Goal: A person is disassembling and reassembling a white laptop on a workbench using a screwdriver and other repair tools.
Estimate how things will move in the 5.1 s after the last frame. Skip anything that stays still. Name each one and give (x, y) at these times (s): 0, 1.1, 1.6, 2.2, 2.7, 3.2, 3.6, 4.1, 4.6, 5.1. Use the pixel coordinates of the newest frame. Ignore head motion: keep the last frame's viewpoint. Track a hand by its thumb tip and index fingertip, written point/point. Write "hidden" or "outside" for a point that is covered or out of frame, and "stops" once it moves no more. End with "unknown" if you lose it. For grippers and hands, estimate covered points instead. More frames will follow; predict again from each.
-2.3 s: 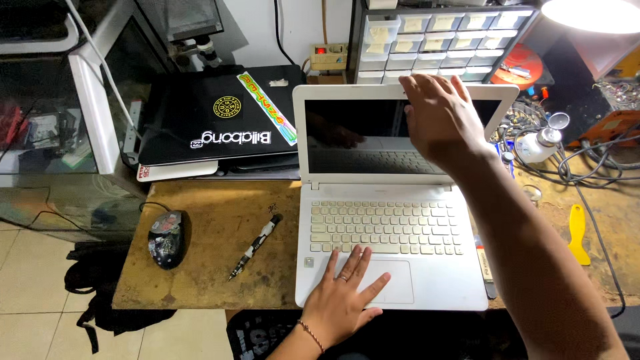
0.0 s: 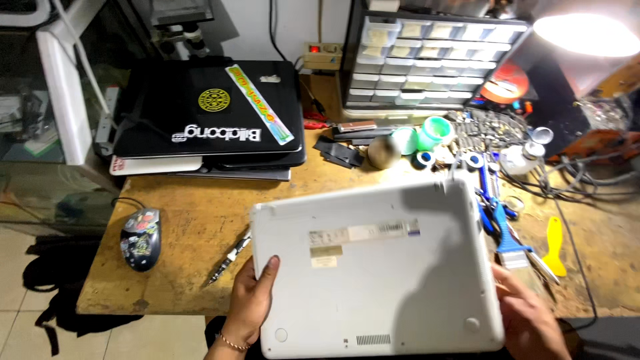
white laptop: (375, 270) (369, 245) stops
black and silver precision screwdriver: (230, 257) (230, 257) (264, 236) (390, 215) (400, 216) (401, 219) (387, 234) stops
left hand: (275, 259)/(281, 257) (292, 230)/(275, 237) (264, 246)/(259, 239) (253, 214)/(250, 203) (252, 215)/(250, 214) (253, 221)/(253, 219) (333, 226)/(337, 220) (338, 233)/(339, 223) (338, 235)/(339, 227) (338, 236)/(338, 229)
right hand: (505, 300)/(482, 262) (452, 253)/(464, 245) (384, 236)/(385, 213) (407, 222)/(406, 219) (421, 222)/(423, 221) (420, 226)/(426, 218) (402, 237)/(414, 234) stops

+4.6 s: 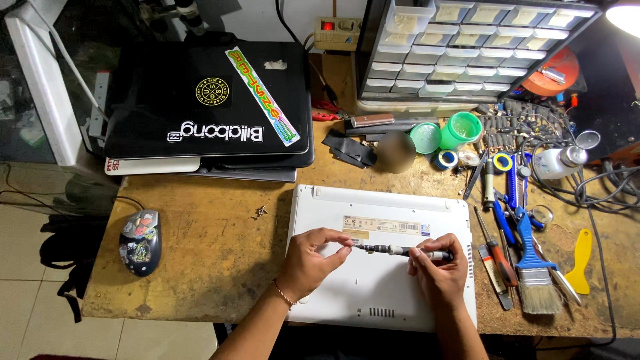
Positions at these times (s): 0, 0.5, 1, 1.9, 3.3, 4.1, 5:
black and silver precision screwdriver: (402, 250) (403, 252) (405, 256) (340, 191) (294, 186) stops
small metal screw: (352, 243) (351, 247) (350, 251) (302, 201) hidden hidden hidden
left hand: (349, 250)/(350, 241) (348, 251)/(349, 243) (330, 247)/(336, 229) (296, 209)/(300, 200) (313, 203)/(293, 140) (310, 194)/(298, 136) (295, 195)/(282, 135)
right hand: (413, 251)/(430, 252) (412, 253)/(429, 253) (416, 255)/(433, 255) (339, 193)/(351, 183) (305, 182)/(305, 168) (293, 181)/(300, 162) (303, 182)/(307, 158)

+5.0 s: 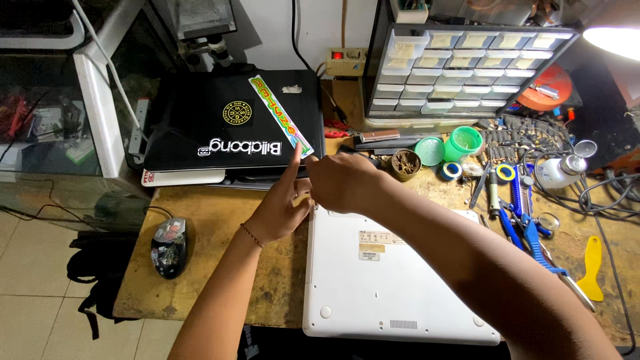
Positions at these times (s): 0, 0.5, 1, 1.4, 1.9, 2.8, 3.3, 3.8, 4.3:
left hand: (313, 202)/(302, 148) (279, 226)/(278, 228) (283, 209)/(284, 210) (283, 203)/(287, 193) (281, 206)/(285, 198) (313, 226)/(307, 214) (310, 220)/(311, 214) (324, 234)/(327, 229) (324, 234)/(328, 230)
right hand: (320, 190)/(323, 170) (318, 185)/(325, 171) (312, 190)/(323, 173) (315, 190)/(320, 172) (319, 189)/(320, 172) (315, 190)/(329, 185) (317, 191)/(329, 182) (312, 188)/(328, 185) (328, 194)/(332, 193)

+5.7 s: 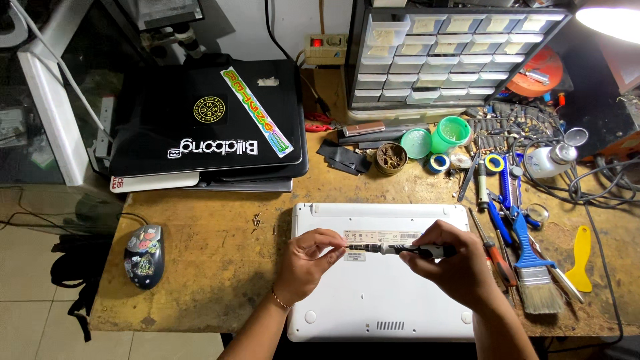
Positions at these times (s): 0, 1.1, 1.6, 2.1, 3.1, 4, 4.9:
black and silver precision screwdriver: (400, 249) (382, 207) (377, 207) (373, 206) (361, 205) (354, 206) (354, 201)
small metal screw: (347, 247) (350, 218) (346, 219) (345, 220) hidden hidden hidden
left hand: (344, 252)/(342, 248) (342, 233)/(343, 218) (342, 234)/(346, 221) (342, 234)/(346, 220) (365, 231)/(346, 184) (360, 216)/(351, 169) (356, 208)/(346, 161)
right hand: (403, 256)/(420, 253) (388, 211)/(395, 205) (382, 214)/(389, 204) (373, 213)/(381, 204) (355, 204)/(367, 191) (355, 198)/(363, 181) (358, 196)/(369, 185)

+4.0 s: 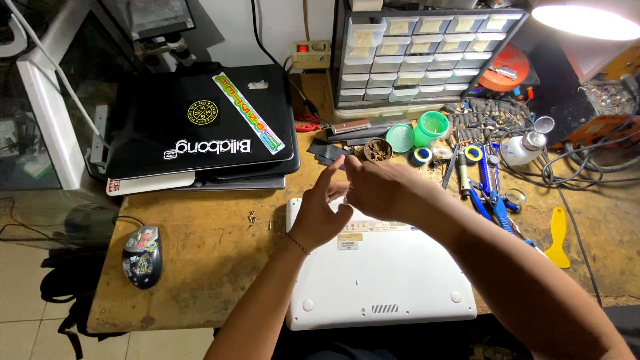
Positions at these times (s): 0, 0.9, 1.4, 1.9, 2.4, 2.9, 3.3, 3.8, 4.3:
black and silver precision screwdriver: (347, 196) (347, 191) (348, 200) (393, 210) (429, 245) (440, 251) (459, 242) (438, 202) (434, 200)
small metal screw: hidden hidden hidden hidden (367, 230) (386, 235) (395, 226) (405, 206) (403, 205)
left hand: (353, 206)/(342, 162) (349, 198)/(338, 154) (280, 201)/(283, 188) (268, 233)/(269, 231) (360, 230)/(356, 229) (382, 240)/(378, 237) (392, 230)/(392, 215) (392, 224)/(394, 211) (394, 225)/(397, 212)
right hand: (348, 188)/(354, 173) (350, 186)/(360, 176) (352, 195)/(363, 188) (401, 217)/(405, 211) (437, 249)/(455, 251) (449, 254)/(465, 256) (462, 244)/(481, 245) (443, 204)/(450, 195) (438, 203)/(444, 193)

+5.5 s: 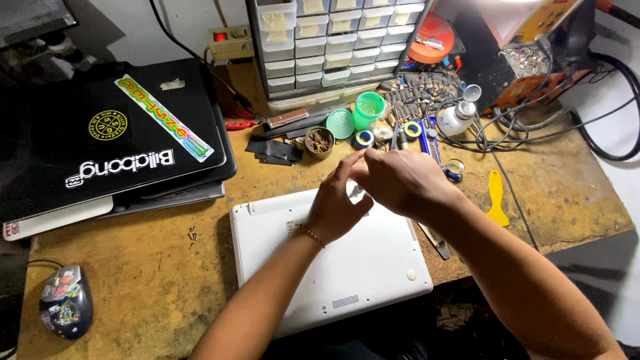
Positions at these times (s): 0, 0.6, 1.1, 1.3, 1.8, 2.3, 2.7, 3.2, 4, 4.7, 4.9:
black and silver precision screwdriver: (358, 188) (353, 181) (357, 178) (358, 183) (358, 182) (367, 174) (369, 172) (360, 177) (354, 187) (351, 189) (361, 186)
left hand: (371, 193)/(360, 152) (359, 184)/(346, 130) (368, 181)/(360, 134) (364, 184)/(358, 131) (356, 184)/(355, 136) (365, 182)/(352, 136) (364, 183)/(357, 140) (354, 186)/(352, 145) (344, 204)/(347, 193) (347, 205)/(347, 189) (334, 218)/(332, 196)
right hand: (357, 174)/(371, 167) (349, 173)/(360, 160) (357, 165)/(371, 159) (357, 164)/(373, 161) (356, 170)/(370, 161) (356, 174)/(370, 156) (357, 175)/(369, 157) (359, 179)/(365, 160) (361, 183)/(376, 176) (350, 181)/(366, 180) (360, 183)/(374, 179)

